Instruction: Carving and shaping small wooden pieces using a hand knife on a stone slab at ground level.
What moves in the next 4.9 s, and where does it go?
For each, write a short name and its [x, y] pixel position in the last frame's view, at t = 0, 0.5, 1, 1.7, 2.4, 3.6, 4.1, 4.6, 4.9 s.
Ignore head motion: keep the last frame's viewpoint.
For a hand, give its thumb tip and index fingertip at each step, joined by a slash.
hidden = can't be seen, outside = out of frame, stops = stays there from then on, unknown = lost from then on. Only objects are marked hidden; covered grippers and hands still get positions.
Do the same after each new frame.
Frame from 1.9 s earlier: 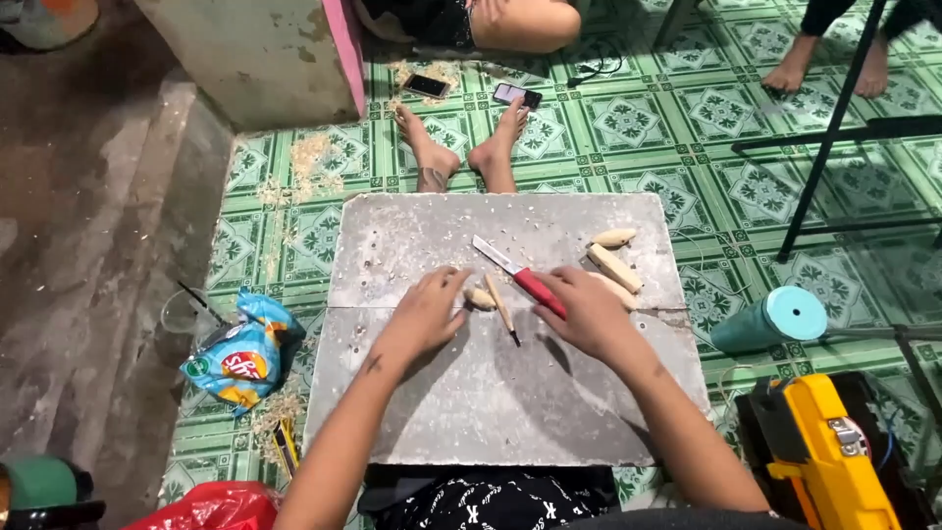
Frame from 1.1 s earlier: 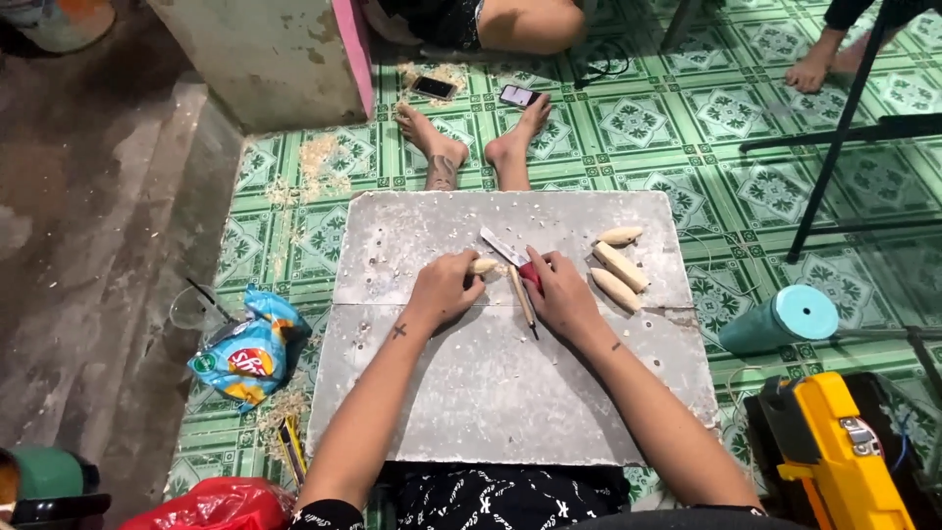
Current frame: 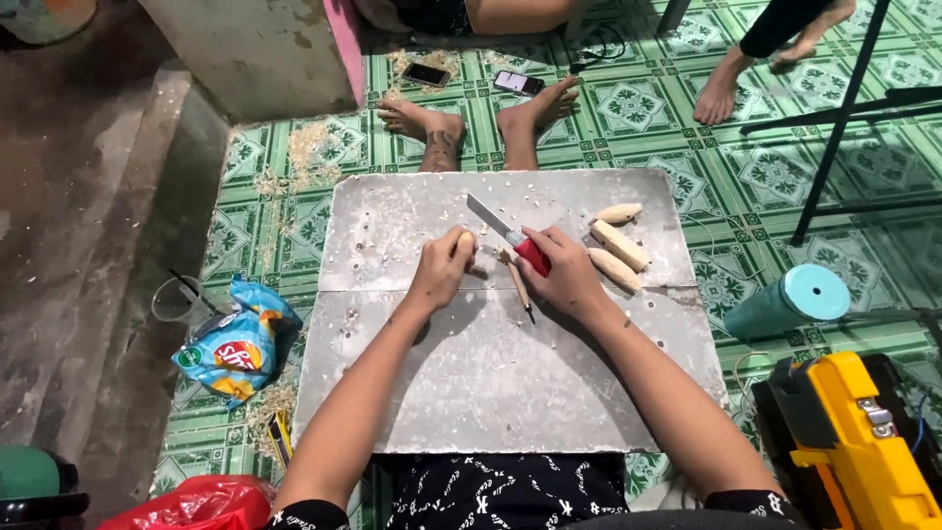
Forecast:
red-handled knife: [518, 241] [505, 255] [499, 267] stops
small oval wooden piece: [465, 241] [474, 254] [483, 256] [483, 263] [484, 264] [475, 254] [483, 262] stops
left hand: [470, 239]/[473, 255] [493, 265]/[494, 250] [512, 282]/[498, 277] [514, 286]/[490, 289] [512, 289]/[495, 287] [515, 280]/[480, 284] [522, 286]/[491, 291] stops
right hand: [522, 263]/[523, 228] [513, 273]/[508, 240] [512, 283]/[503, 252] [513, 290]/[500, 257] [511, 290]/[500, 260] [516, 280]/[506, 251] [515, 287]/[504, 259] stops

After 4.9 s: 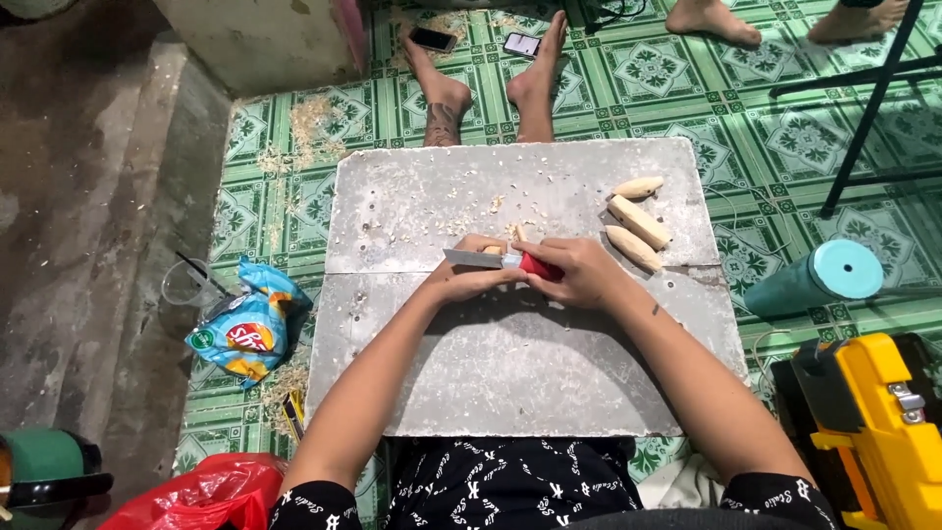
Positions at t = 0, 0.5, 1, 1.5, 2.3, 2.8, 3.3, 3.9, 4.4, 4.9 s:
red-handled knife: [514, 261] [518, 250] [514, 262] [517, 256] [517, 253] [540, 233] [532, 240] [517, 257] stops
left hand: [534, 279]/[500, 278] [527, 270]/[488, 277] [533, 280]/[497, 283] [533, 274]/[499, 274] [536, 268]/[510, 264] [508, 238]/[505, 253] [517, 252]/[500, 261] [535, 277]/[514, 275] [534, 266]/[498, 268] [534, 266]/[506, 267]
right hand: [528, 276]/[517, 247] [532, 267]/[520, 236] [529, 278]/[516, 248] [531, 273]/[520, 244] [529, 269]/[518, 238] [547, 256]/[543, 223] [538, 261]/[535, 230] [529, 274]/[520, 242] stops

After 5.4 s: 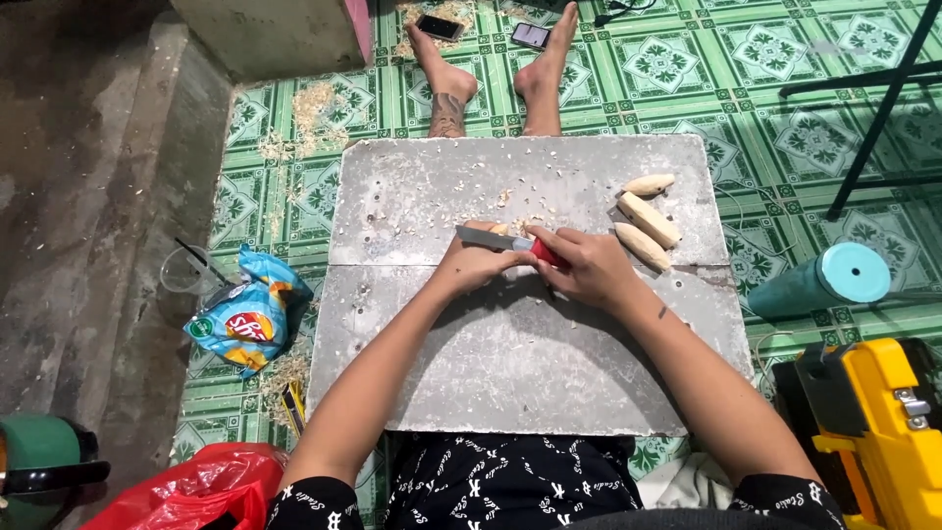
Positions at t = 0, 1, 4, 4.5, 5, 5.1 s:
red-handled knife: [524, 244] [533, 232] [528, 213] [530, 207] [474, 328] [475, 334]
small oval wooden piece: [499, 231] [492, 232] [489, 335] [489, 335] [494, 293] [496, 285]
right hand: [537, 263]/[528, 229] [540, 252]/[536, 218] [540, 237]/[542, 208] [540, 233]/[542, 205] [489, 360]/[484, 314] [496, 365]/[489, 324]

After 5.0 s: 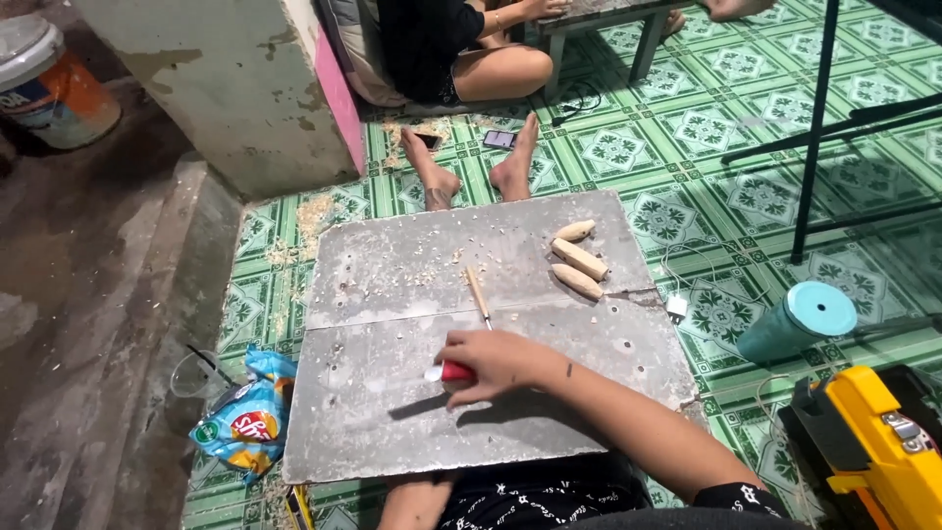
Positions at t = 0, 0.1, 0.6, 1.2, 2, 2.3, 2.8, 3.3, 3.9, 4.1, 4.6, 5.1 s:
red-handled knife: [436, 374] [438, 379] [469, 282] [517, 240] [494, 269] [494, 270] [495, 268] [490, 277] [495, 264] [492, 269] [492, 272] [493, 262]
small oval wooden piece: [461, 349] [461, 342] [462, 305] [473, 252] [473, 276] [472, 278] [472, 277] [475, 269] [467, 272] [470, 276] [474, 265] [464, 272]
left hand: [461, 475]/[435, 466] [465, 482]/[434, 484] [456, 323]/[442, 303] [477, 252]/[487, 251] [506, 280]/[479, 296] [512, 281]/[482, 295] [510, 280]/[478, 296] [510, 281]/[475, 292] [513, 276]/[472, 294] [510, 280]/[475, 292] [515, 280]/[481, 289] [508, 278]/[473, 289]
right hand: [452, 401]/[445, 361] [458, 406]/[450, 370] [467, 318]/[467, 280] [512, 263]/[512, 231] [507, 286]/[494, 259] [506, 287]/[493, 260] [508, 285]/[496, 258] [500, 293]/[488, 267] [506, 281]/[497, 255] [505, 285]/[494, 259] [505, 289]/[491, 261] [507, 281]/[496, 251]

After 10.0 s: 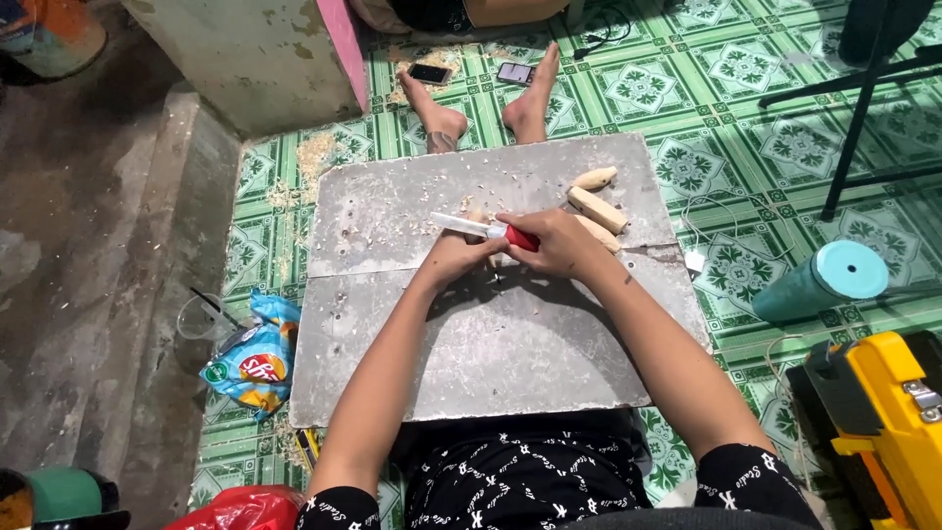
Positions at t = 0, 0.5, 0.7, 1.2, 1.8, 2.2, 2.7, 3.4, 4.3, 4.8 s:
red-handled knife: [497, 230] [501, 229] [503, 229] [498, 238] [503, 222] [499, 241] [503, 226] [509, 240] [523, 235] [504, 241]
small oval wooden piece: [477, 234] [479, 220] [478, 233] [483, 225] [470, 225] [480, 228] [467, 228] [475, 230] [446, 278] [446, 278]
left hand: [519, 245]/[485, 248] [524, 244]/[494, 248] [518, 241]/[481, 253] [521, 249]/[496, 247] [515, 239]/[473, 249] [516, 254]/[485, 250] [512, 242]/[476, 250] [515, 252]/[485, 257] [278, 248]/[275, 232] [191, 309]/[186, 305]
right hand: [512, 250]/[501, 218] [515, 247]/[503, 217] [517, 243]/[508, 214] [512, 252]/[500, 226] [515, 241]/[508, 215] [512, 257]/[502, 232] [515, 246]/[509, 220] [526, 261]/[510, 232] [524, 248]/[537, 229] [504, 255]/[515, 244]

